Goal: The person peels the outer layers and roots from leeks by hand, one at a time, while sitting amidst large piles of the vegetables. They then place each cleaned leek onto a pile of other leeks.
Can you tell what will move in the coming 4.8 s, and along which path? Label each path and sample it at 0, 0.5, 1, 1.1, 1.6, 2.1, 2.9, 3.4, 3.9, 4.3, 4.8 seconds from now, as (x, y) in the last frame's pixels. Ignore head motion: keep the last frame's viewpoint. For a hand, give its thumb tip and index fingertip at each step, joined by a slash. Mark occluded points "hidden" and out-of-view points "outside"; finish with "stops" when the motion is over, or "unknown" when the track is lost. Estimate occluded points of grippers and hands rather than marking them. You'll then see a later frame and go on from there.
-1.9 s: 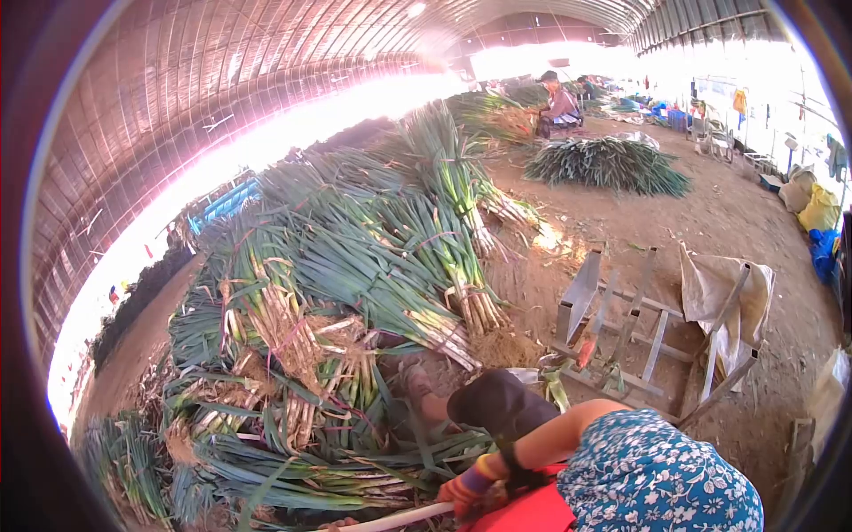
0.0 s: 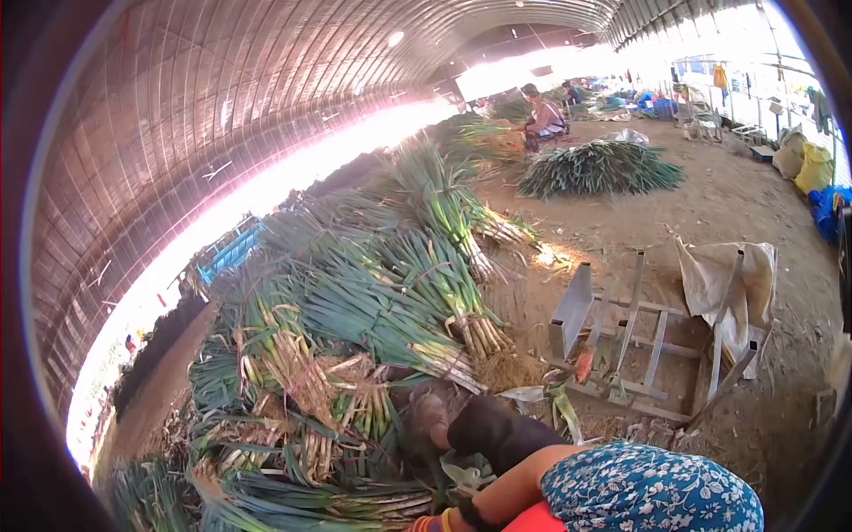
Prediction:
leek with long straight green leaves: hidden hidden outside outside outside outside hidden hidden hidden (283, 518) outside

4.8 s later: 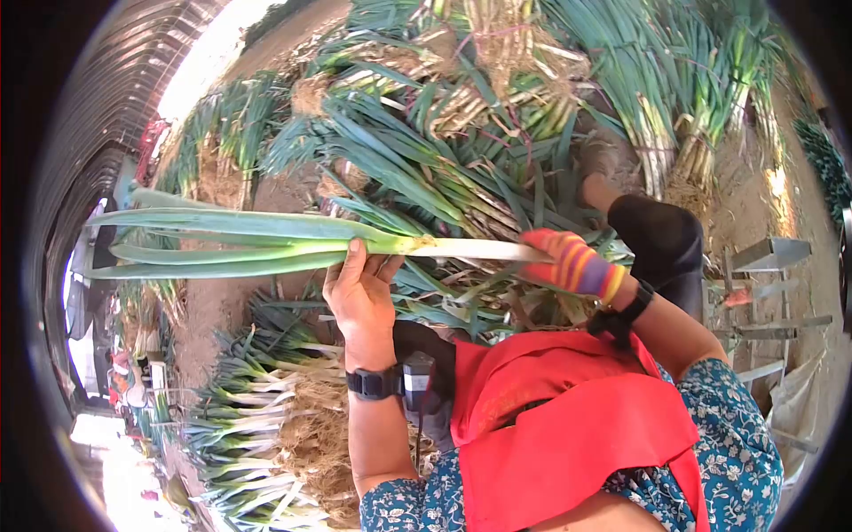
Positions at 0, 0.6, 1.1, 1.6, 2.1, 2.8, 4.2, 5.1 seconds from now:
leek with long straight green leaves: (366, 245) (400, 265) (388, 275) (395, 292) (388, 290) (336, 306) (208, 467) hidden
leek with thick stalk and pale green leaves: hidden hidden (411, 238) (411, 238) (411, 238) (411, 238) (411, 238) (409, 217)
left hand: (354, 241)/(358, 228) (421, 263)/(410, 249) (393, 272)/(383, 259) (407, 290)/(396, 277) (377, 298)/(378, 273) (266, 320)/(274, 311) (194, 460)/(198, 455) (371, 215)/(374, 214)
right hand: (522, 273)/(520, 245) (466, 259)/(457, 241) (452, 294)/(454, 268) (480, 263)/(465, 254) (464, 300)/(466, 302) (554, 234)/(554, 211) (530, 265)/(526, 250) (480, 290)/(487, 281)

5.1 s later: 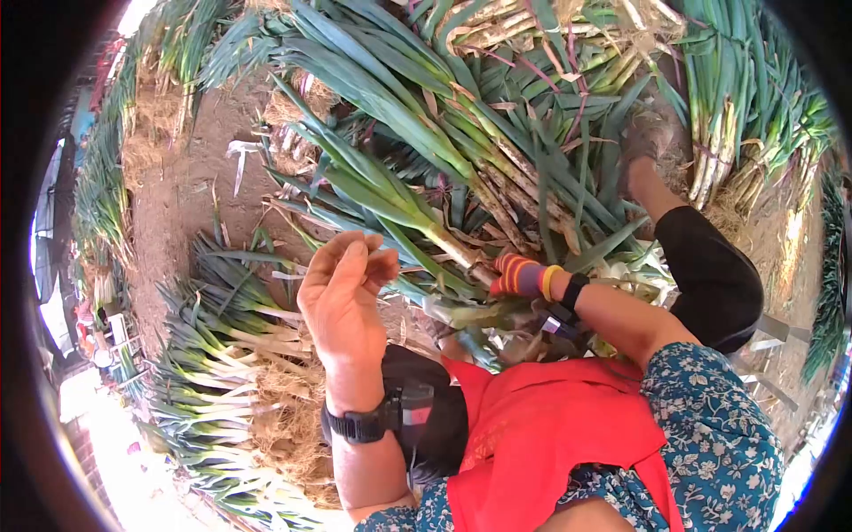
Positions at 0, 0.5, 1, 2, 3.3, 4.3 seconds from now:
leek with thick stalk and pale green leaves: (415, 217) (402, 493) outside outside outside outside
left hand: (353, 247)/(357, 236) (373, 255)/(368, 247) (362, 383)/(341, 327) (383, 364)/(344, 296) (409, 348)/(412, 332) (443, 391)/(436, 371)
right hand: (490, 291)/(498, 274) (530, 379)/(538, 339) (424, 408)/(429, 344) (552, 370)/(559, 334) (516, 378)/(537, 354) (532, 371)/(527, 357)

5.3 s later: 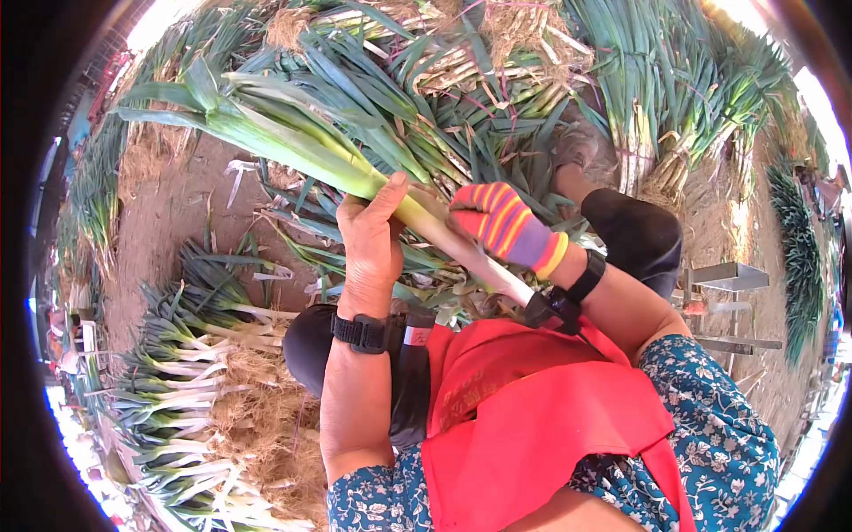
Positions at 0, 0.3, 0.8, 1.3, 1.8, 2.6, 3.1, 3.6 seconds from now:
leek with thick stalk and pale green leaves: (379, 190) (373, 189) (355, 211) (353, 213) (329, 191) (342, 187) (364, 183) (352, 201)
left hand: (402, 177)/(403, 179) (367, 165)/(376, 170) (298, 173)/(313, 177) (365, 184)/(362, 198) (359, 182)/(361, 175) (378, 190)/(385, 177) (409, 177)/(416, 169) (402, 191)/(415, 185)
right hand: (455, 229)/(453, 219) (503, 249)/(505, 239) (512, 266)/(492, 240) (527, 277)/(521, 266) (502, 205)/(493, 159) (496, 285)/(500, 269) (481, 217)/(479, 185) (467, 222)/(462, 206)

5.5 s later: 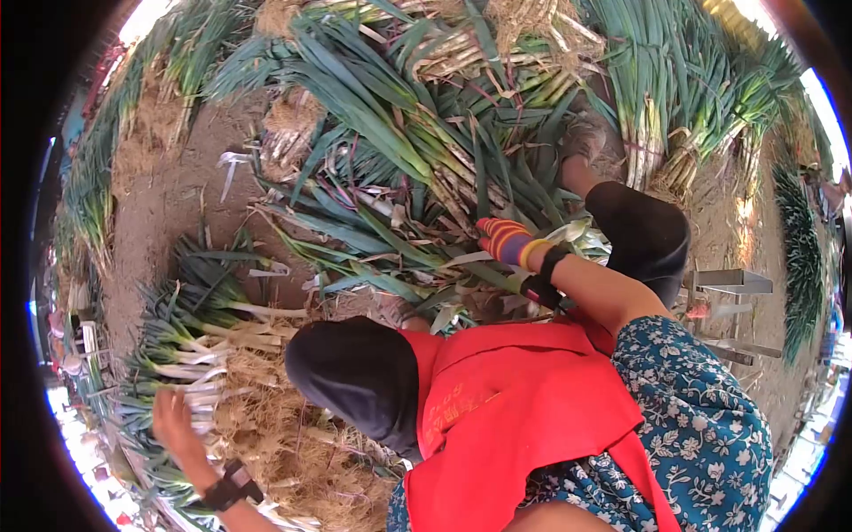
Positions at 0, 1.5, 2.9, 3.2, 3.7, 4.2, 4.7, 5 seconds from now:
leek with splayed leaves and bushy roots: (419, 170) (391, 153) (380, 152) (364, 172) (400, 153) (372, 211) (356, 210) (390, 252)
left hand: (177, 408)/(171, 396) (389, 143)/(388, 136) (367, 149)/(394, 186) (324, 205)/(356, 217) (412, 264)/(397, 239) (364, 238)/(370, 210) (374, 253)/(380, 234) (375, 267)/(388, 248)
right hand: (483, 242)/(477, 225) (511, 276)/(511, 248) (548, 251)/(574, 230) (537, 252)/(555, 227) (536, 260)/(536, 242) (535, 304)/(531, 290) (429, 272)/(429, 251) (507, 173)/(529, 157)

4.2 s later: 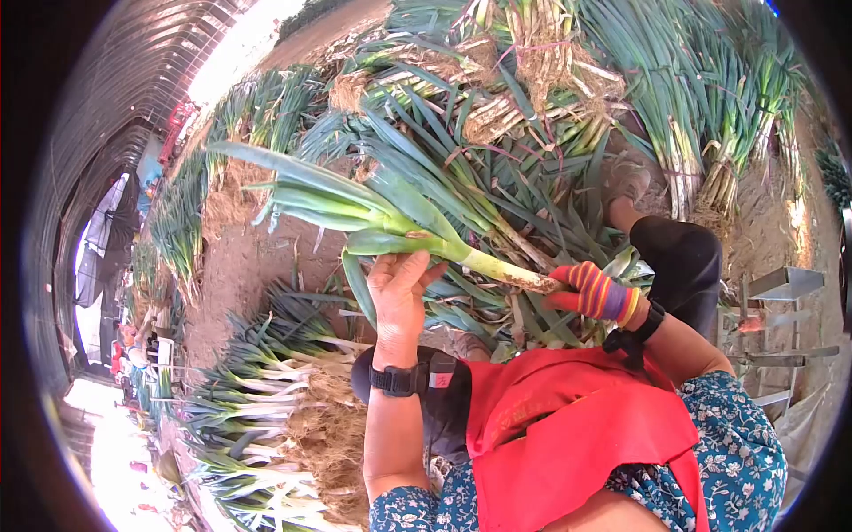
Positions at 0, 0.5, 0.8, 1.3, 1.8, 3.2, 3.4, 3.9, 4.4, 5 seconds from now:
leek with splayed leaves and bushy roots: (426, 241) (413, 241) (442, 275) (440, 290) (400, 296) (467, 240) (475, 238) (399, 281) (404, 277) (380, 278)
left hand: (412, 247)/(418, 234) (421, 261)/(427, 252) (425, 274)/(437, 265) (434, 282)/(424, 261) (362, 283)/(357, 280) (395, 256)/(402, 258) (398, 260)/(406, 259) (325, 281)/(325, 278) (312, 275)/(318, 269) (372, 257)/(379, 259)
right hand: (549, 305)/(548, 296) (457, 273)/(453, 256) (501, 203)/(511, 189) (462, 295)/(450, 271) (554, 290)/(543, 266) (491, 269)/(482, 251) (487, 249)/(480, 240) (603, 265)/(607, 257) (544, 265)/(534, 248) (572, 242)/(572, 236)

